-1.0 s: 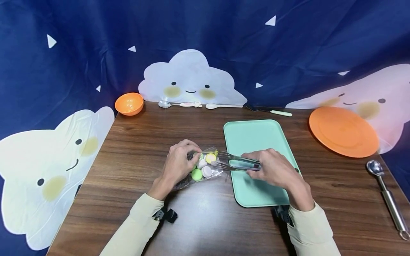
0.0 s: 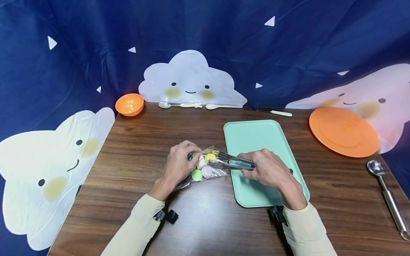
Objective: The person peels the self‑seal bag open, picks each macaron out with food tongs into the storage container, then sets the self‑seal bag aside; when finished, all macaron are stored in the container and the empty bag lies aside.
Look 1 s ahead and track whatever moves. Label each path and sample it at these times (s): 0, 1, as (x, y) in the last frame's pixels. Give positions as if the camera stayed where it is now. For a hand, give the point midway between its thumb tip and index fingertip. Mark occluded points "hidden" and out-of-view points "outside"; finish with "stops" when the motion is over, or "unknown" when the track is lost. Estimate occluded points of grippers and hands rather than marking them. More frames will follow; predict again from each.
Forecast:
metal food tongs: (240, 162) (253, 157)
yellow macaron: (210, 158) (222, 150)
right hand: (245, 167) (258, 160)

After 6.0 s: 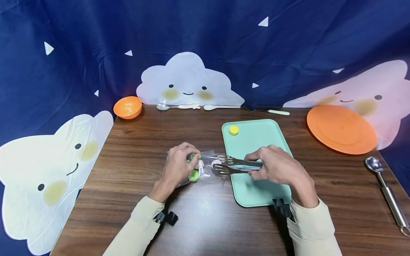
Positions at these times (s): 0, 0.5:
metal food tongs: (244, 166) (254, 158)
pale pink macaron: (217, 165) (226, 155)
right hand: (252, 167) (262, 161)

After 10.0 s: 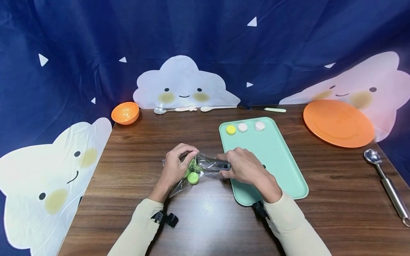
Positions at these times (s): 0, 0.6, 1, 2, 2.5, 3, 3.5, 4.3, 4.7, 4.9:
metal food tongs: (218, 165) (222, 165) (224, 166) (247, 157) (258, 151) (258, 150) (263, 143) (227, 170) (221, 173) (221, 173)
green macaron: (193, 164) (196, 167) (199, 165) (220, 153) (233, 146) (234, 144) stops
right hand: (223, 166) (227, 166) (228, 167) (255, 159) (264, 154) (263, 152) (268, 146) (234, 170) (227, 173) (228, 174)

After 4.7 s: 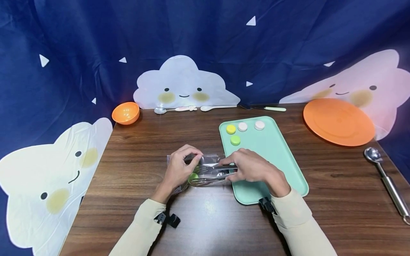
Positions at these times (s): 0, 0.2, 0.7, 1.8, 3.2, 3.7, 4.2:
metal food tongs: (221, 172) (221, 172) (228, 170) (255, 159) (277, 146) (241, 164) (216, 169)
green macaron: (193, 177) (194, 177) (199, 173) (226, 157) (249, 138) stops
right hand: (227, 172) (228, 173) (234, 170) (264, 161) (281, 144) (246, 166) (224, 168)

